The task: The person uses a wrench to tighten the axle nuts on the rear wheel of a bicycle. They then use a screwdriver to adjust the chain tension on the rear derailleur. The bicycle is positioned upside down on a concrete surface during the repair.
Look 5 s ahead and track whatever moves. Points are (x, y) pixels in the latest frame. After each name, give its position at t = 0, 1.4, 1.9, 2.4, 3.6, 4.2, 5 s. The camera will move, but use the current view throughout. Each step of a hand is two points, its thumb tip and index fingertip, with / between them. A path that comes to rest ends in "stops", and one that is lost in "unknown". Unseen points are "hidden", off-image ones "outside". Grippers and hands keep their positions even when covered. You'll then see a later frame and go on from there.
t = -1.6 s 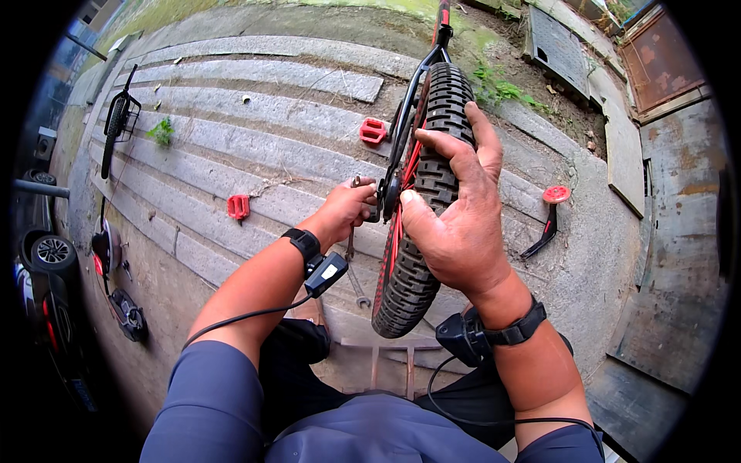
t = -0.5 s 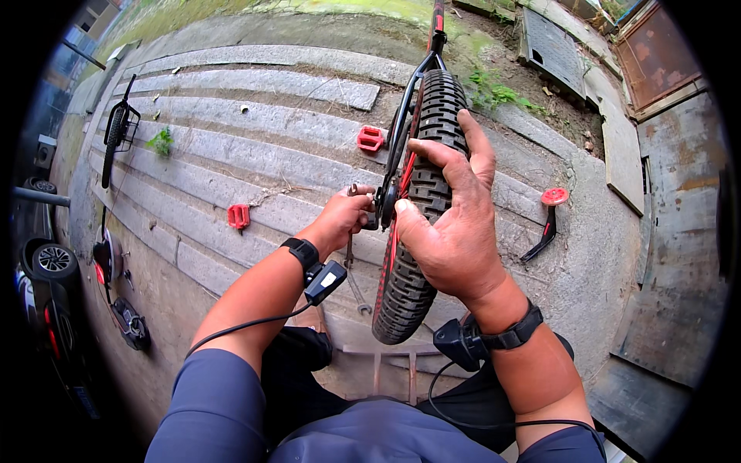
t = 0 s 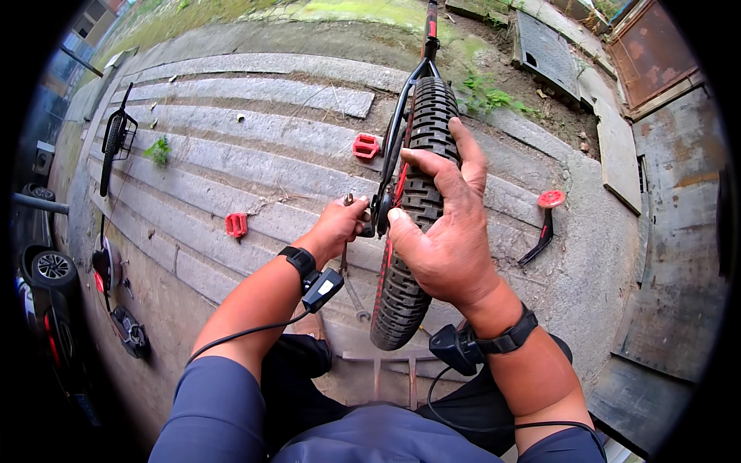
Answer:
black and red bicycle: (412, 185) (416, 182) (413, 186) (416, 186) (416, 187) (425, 187) (436, 191)
red training wheel with black bracket: (366, 228) (366, 227) (366, 228) (368, 228) (365, 226) (373, 210) (384, 211)
large double open-end wrench: (346, 237) (344, 237) (344, 238) (348, 237) (340, 241) (335, 249) hidden
left hand: (366, 200)/(368, 202) (364, 200)/(367, 204) (363, 199)/(365, 200) (366, 198)/(367, 202) (361, 187)/(363, 201) (384, 220)/(385, 197) (386, 222)/(387, 200)
right hand: (405, 214)/(411, 156) (402, 214)/(409, 157) (405, 210)/(408, 154) (405, 211)/(410, 154) (417, 219)/(420, 162) (447, 226)/(456, 168) (464, 234)/(473, 174)

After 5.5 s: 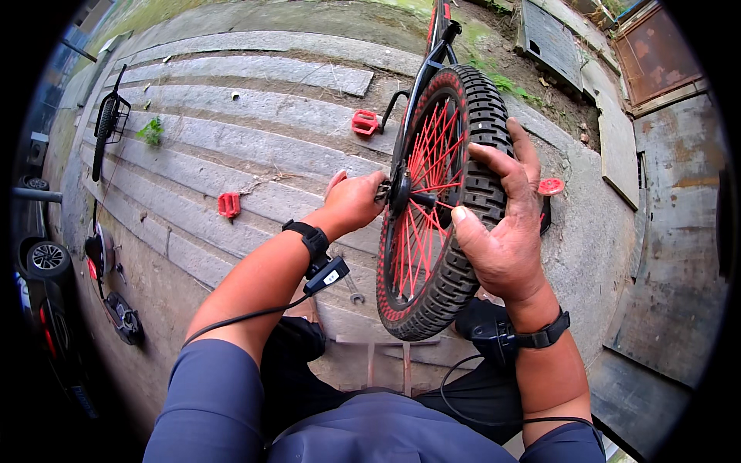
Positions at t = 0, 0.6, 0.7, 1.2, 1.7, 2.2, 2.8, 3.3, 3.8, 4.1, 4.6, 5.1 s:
red training wheel with black bracket: (381, 192) (355, 190) (352, 191) (297, 172) (226, 69) (656, 148) (617, 204) (617, 235) (550, 249) (556, 244) (569, 218) (569, 218)
large double open-end wrench: hidden hidden hidden hidden (63, 270) hidden (581, 220) (305, 318) (330, 311) (335, 297) (318, 289) (311, 337)
left hand: (381, 200)/(382, 182) (346, 178)/(343, 170) (336, 180)/(332, 173) (264, 154)/(264, 150) unknown
right hand: (463, 212)/(474, 150) (443, 202)/(455, 141) (438, 198)/(450, 138) (515, 156)/(528, 104) (612, 176)/(588, 143) (696, 255)/(654, 216) (636, 205)/(635, 203) (625, 226)/(622, 228) (575, 250)/(570, 247) (584, 253)/(577, 246) (621, 226)/(617, 220) (622, 240)/(615, 214)

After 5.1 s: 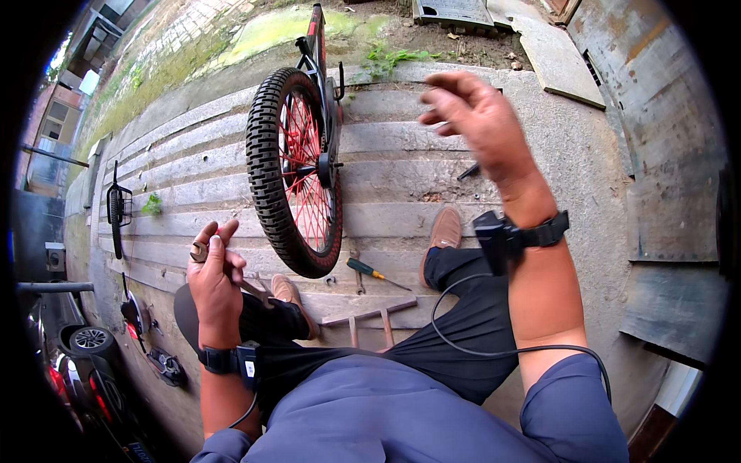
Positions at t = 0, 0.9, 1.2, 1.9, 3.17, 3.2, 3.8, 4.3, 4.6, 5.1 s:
large double open-end wrench: (229, 273) (286, 268) (293, 278) (245, 271) hidden hidden (506, 88) (445, 71) (429, 68) (441, 61)
small silver axle nut: hidden hidden (371, 144) (445, 95) (509, 160) (511, 165) hidden hidden hidden hidden
left hand: (213, 239)/(217, 225) (296, 244)/(296, 214) (284, 237)/(293, 214) (199, 234)/(224, 210) (194, 221)/(217, 205) (196, 218)/(219, 204) (251, 169)/(231, 145) (297, 192)/(260, 161) (277, 186)/(255, 157) (244, 178)/(232, 154)
right hand: (432, 97)/(424, 85) (315, 260)/(303, 249) (377, 155)/(370, 138) (452, 100)/(434, 93) (507, 158)/(511, 152) (508, 166)/(511, 161) (504, 93)/(502, 91) (441, 61)/(440, 64) (428, 61)/(423, 58) (433, 48)/(432, 44)

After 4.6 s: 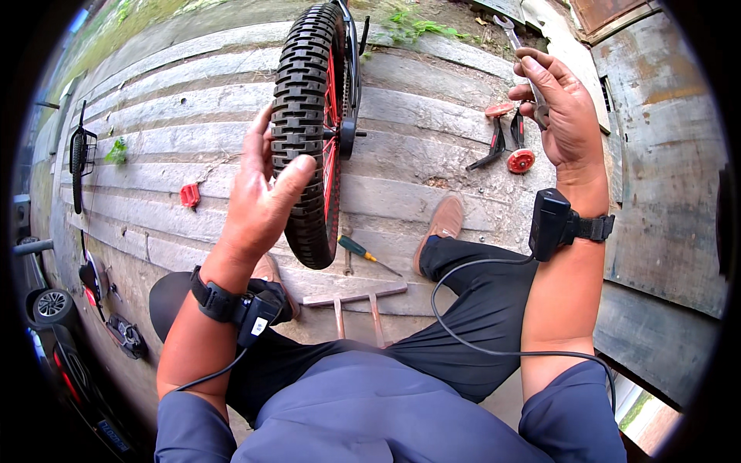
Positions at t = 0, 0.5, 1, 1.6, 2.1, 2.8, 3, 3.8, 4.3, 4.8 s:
large double open-end wrench: (524, 67) (542, 68) (541, 67) (529, 68) (530, 67) (513, 75) (506, 65) (503, 57) (379, 35) (287, 60)
left hand: (311, 157)/(273, 108) (265, 138)/(241, 99) (246, 132)/(234, 96) (252, 133)/(236, 101) (261, 139)/(246, 102) (279, 148)/(258, 109) (282, 150)/(265, 110) (265, 143)/(249, 106) (60, 170)/(80, 124) (161, 256)/(175, 251)
right hand: (531, 62)/(518, 53) (545, 53)/(533, 43) (546, 52)/(528, 49) (538, 53)/(526, 45) (545, 51)/(522, 44) (515, 60)/(513, 57) (506, 61)/(503, 53) (535, 60)/(508, 59) (379, 79)/(357, 81) (310, 85)/(299, 90)

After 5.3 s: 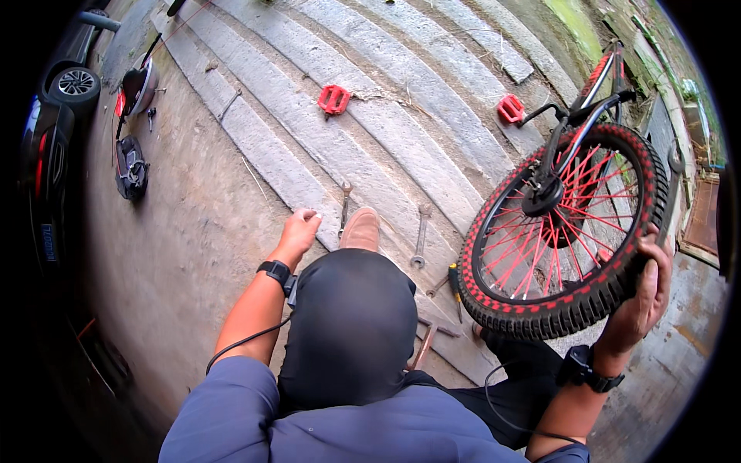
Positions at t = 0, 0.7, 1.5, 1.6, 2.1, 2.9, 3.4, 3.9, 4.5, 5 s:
black and red bicycle: (565, 197) (565, 200) (579, 210) (581, 212) (575, 210) (575, 210) (575, 210) (581, 207) (571, 188) (549, 174)
large double open-end wrench: (670, 199) (674, 209) (659, 210) (665, 210) (683, 312) (664, 326) (652, 309) (623, 275) (542, 278) (541, 284)
combination wrench with ring end: (345, 206) (347, 208) (324, 141) (334, 110) (511, 297) (446, 291) (470, 283) stops
left hand: (319, 215)/(315, 213) (352, 205)/(348, 197) (318, 114)/(322, 116) (326, 75)/(332, 75) (583, 345)/(583, 333) (479, 333)/(475, 324) (594, 323)/(625, 306) (584, 251)/(631, 197) (588, 217)/(627, 142) (540, 185)/(577, 91)
right hand: (653, 266)/(640, 246) (657, 274)/(646, 258) (644, 253)/(634, 241) (649, 256)/(638, 243) (673, 332)/(681, 308) (661, 338)/(668, 319) (650, 318)/(656, 299) (616, 287)/(618, 267) (541, 285)/(535, 274) (534, 289)/(529, 278)

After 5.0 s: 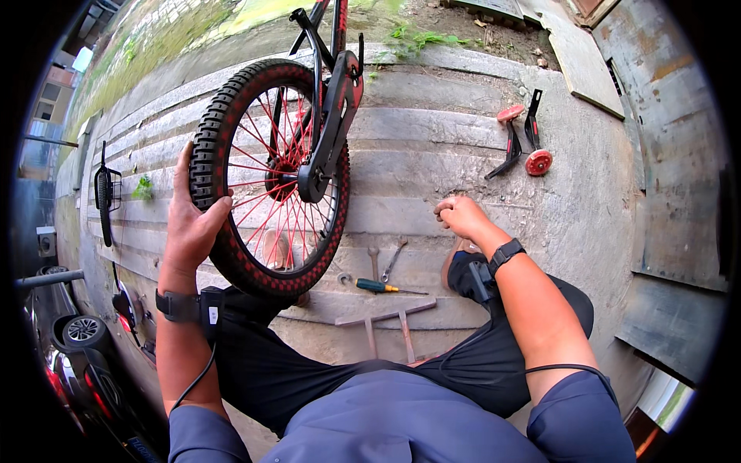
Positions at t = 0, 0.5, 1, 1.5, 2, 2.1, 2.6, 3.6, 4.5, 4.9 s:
black and red bicycle: (289, 156) (279, 160) (277, 158) (284, 154) (281, 160) (285, 158) (331, 146) (317, 112) (316, 125) (315, 139)
large double open-end wrench: (446, 203) (355, 63) (331, 14) (284, 17) (287, 13) (291, 9) (389, 14) (443, 43) (440, 52) (479, 79)
left hand: (221, 200)/(189, 144) (217, 218)/(181, 165) (221, 242)/(183, 195) (225, 255)/(188, 206) (210, 241)/(184, 198) (211, 244)/(186, 200) (214, 272)/(203, 228) (186, 118)/(194, 86) (187, 143)/(178, 104) (189, 181)/(182, 144)
right hand: (441, 213)/(433, 209) (368, 84)/(365, 65) (302, 23)/(300, 24) (279, 27)/(288, 15) (280, 37)/(295, 23) (287, 36)/(302, 23) (375, 41)/(391, 35) (416, 63)/(428, 64) (427, 64)/(431, 64) (473, 97)/(470, 95)

